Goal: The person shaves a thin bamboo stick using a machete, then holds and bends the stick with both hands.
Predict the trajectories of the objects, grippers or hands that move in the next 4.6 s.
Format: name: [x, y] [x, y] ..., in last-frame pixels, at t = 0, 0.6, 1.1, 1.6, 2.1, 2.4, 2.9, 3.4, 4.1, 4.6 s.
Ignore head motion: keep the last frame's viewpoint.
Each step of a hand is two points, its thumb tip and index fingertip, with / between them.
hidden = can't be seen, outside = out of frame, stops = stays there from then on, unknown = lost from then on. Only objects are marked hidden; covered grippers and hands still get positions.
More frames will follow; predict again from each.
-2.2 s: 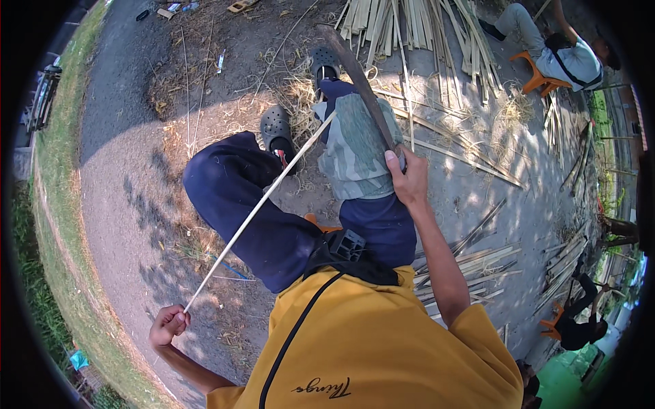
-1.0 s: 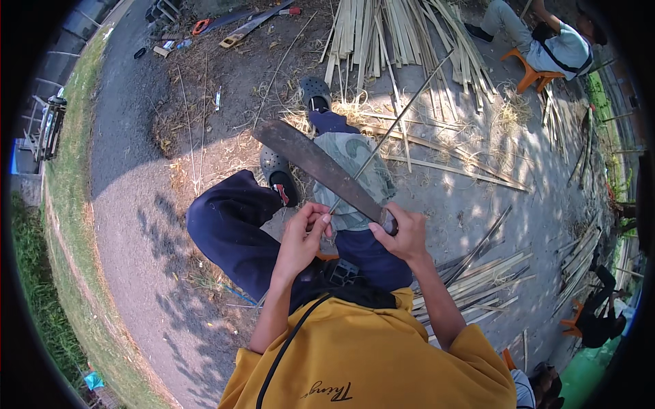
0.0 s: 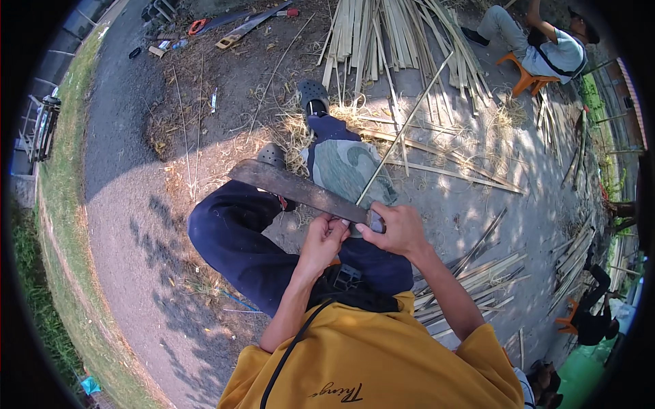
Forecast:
machete with a dark blade: [307, 193] [313, 180] [321, 170] [322, 172] [309, 183] [307, 181] [299, 189] [314, 170] [305, 184] [309, 180]
thin bamboo stick: [363, 194] [351, 214] [333, 232] [340, 225] [364, 194] [361, 196] [338, 226] [331, 237] [359, 196] [363, 196]
left hand: [346, 217]/[350, 218] [315, 262]/[320, 264] [300, 291]/[292, 279] [319, 256]/[317, 248] [349, 211]/[349, 211] [349, 213]/[349, 212] [327, 245]/[328, 240] [311, 267]/[308, 258] [344, 216]/[342, 217] [350, 213]/[349, 210]
right hand: [359, 226]/[375, 215] [358, 219]/[373, 212] [360, 213]/[376, 209] [361, 217]/[377, 211] [356, 218]/[375, 210] [354, 216]/[372, 209] [348, 219]/[366, 209] [353, 211]/[368, 203] [354, 221]/[370, 211] [357, 216]/[374, 206]

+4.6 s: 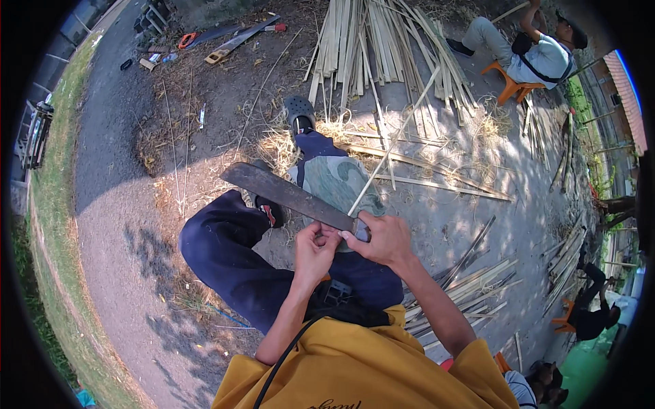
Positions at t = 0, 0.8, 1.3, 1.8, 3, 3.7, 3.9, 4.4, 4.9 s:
machete with a dark blade: [296, 198] [281, 213] [307, 185] [307, 188] [309, 185] [303, 196] [315, 182] [322, 181] [307, 200]
thin bamboo stick: [350, 213] [315, 256] [314, 258] [306, 275] [275, 287] [280, 270] [291, 271] [315, 266] [336, 236]
left hand: [337, 230]/[336, 227] [298, 289]/[297, 290] [308, 268]/[305, 270] [297, 293]/[295, 296] [247, 331]/[239, 332] [248, 304]/[237, 296] [288, 279]/[275, 263] [303, 280]/[308, 279] [330, 243]/[334, 240]
right hand: [345, 233]/[361, 222] [330, 244]/[347, 230] [343, 232]/[357, 222] [344, 232]/[359, 221] [349, 229]/[365, 220] [344, 235]/[362, 227] [351, 230]/[367, 224] [356, 226]/[372, 225] [359, 244]/[372, 232]

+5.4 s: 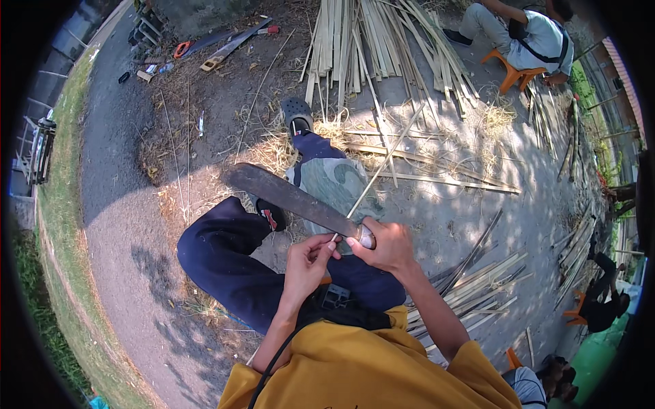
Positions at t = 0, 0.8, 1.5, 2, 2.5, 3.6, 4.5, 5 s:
machete with a dark blade: [301, 202] [300, 199] [307, 191] [296, 200] [300, 193] [302, 189] [313, 178] [290, 210]
thin bamboo stick: [336, 235] [318, 264] [316, 259] [320, 251] [312, 271] [303, 283] [291, 303] [312, 275]
left hand: [332, 244]/[337, 237] [313, 276]/[319, 267] [319, 261]/[316, 251] [333, 235]/[334, 239] [326, 250]/[325, 258] [309, 275]/[310, 284] [291, 300]/[292, 310] [321, 262]/[326, 273]

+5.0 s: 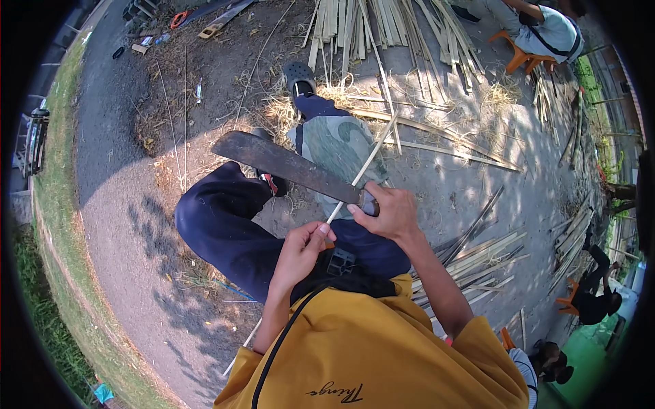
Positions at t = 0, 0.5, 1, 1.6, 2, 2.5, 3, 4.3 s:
thin bamboo stick: [316, 238] [328, 214] [334, 213] [330, 227] [337, 209] [331, 225] [321, 243] [312, 239]
left hand: [327, 224]/[332, 237] [332, 208]/[335, 210] [340, 201]/[344, 205] [336, 214]/[343, 223] [341, 202]/[347, 213] [337, 207]/[341, 220] [322, 233]/[326, 248] [319, 229]/[320, 240]

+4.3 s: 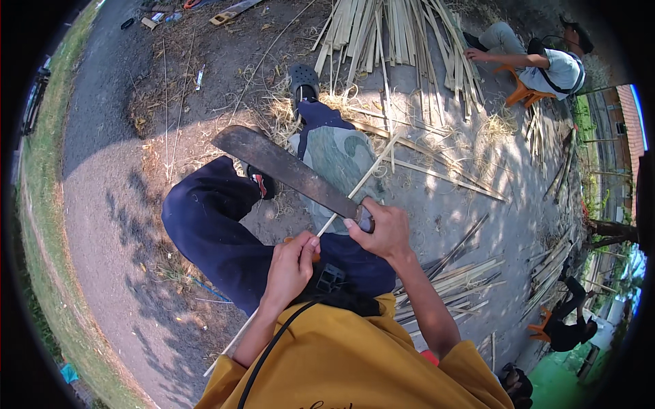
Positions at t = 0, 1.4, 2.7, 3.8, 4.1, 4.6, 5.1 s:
machete with a dark blade: [296, 174] [297, 171] [309, 162] [316, 155] [318, 152] [305, 158] [303, 159]
thin bamboo stick: [304, 248] [297, 271] [300, 232] [297, 248] [290, 258] [291, 259] [273, 265]
left hand: [312, 239]/[311, 251] [296, 268]/[295, 276] [311, 226]/[304, 226] [335, 212]/[326, 216] [318, 231]/[309, 237] [316, 229]/[306, 234] [296, 240]/[288, 246]
right hand: [348, 216]/[364, 207] [345, 220]/[360, 207] [344, 208]/[358, 198] [353, 202]/[370, 200] [350, 203]/[365, 198] [347, 205]/[360, 197] [341, 211]/[358, 203]

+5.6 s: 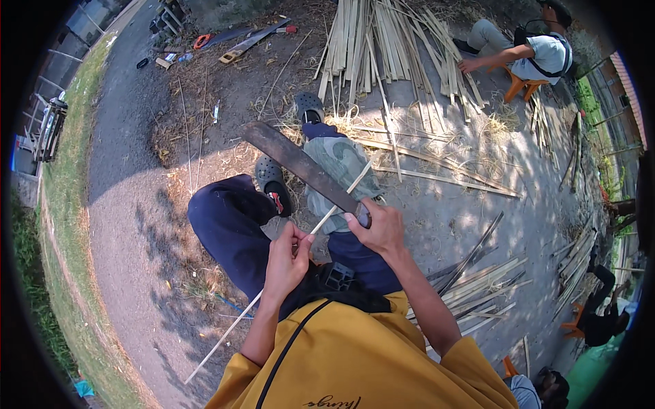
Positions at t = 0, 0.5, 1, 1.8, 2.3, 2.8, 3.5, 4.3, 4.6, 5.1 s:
machete with a dark blade: [308, 170] [315, 164] [300, 178] [309, 176] [307, 180] [340, 160] [311, 163] [306, 164] [299, 170] [317, 156]
thin bamboo stick: [280, 270] [293, 263] [293, 270] [293, 269] [292, 271] [298, 257] [309, 261] [301, 274] [297, 262] [296, 275]
left hand: [309, 234]/[301, 239] [316, 236]/[310, 242] [312, 240]/[306, 248] [311, 248]/[303, 252] [316, 244]/[307, 248] [318, 235]/[310, 238] [326, 229]/[320, 234] [311, 245]/[304, 254] [313, 240]/[307, 248] [307, 256]/[301, 263]
right hand: [346, 214]/[360, 206] [349, 209]/[363, 204] [345, 212]/[361, 208] [351, 213]/[365, 211] [349, 215]/[365, 211] [371, 213]/[379, 208] [350, 200]/[365, 194] [346, 203]/[362, 197] [344, 206]/[361, 200] [348, 199]/[362, 196]

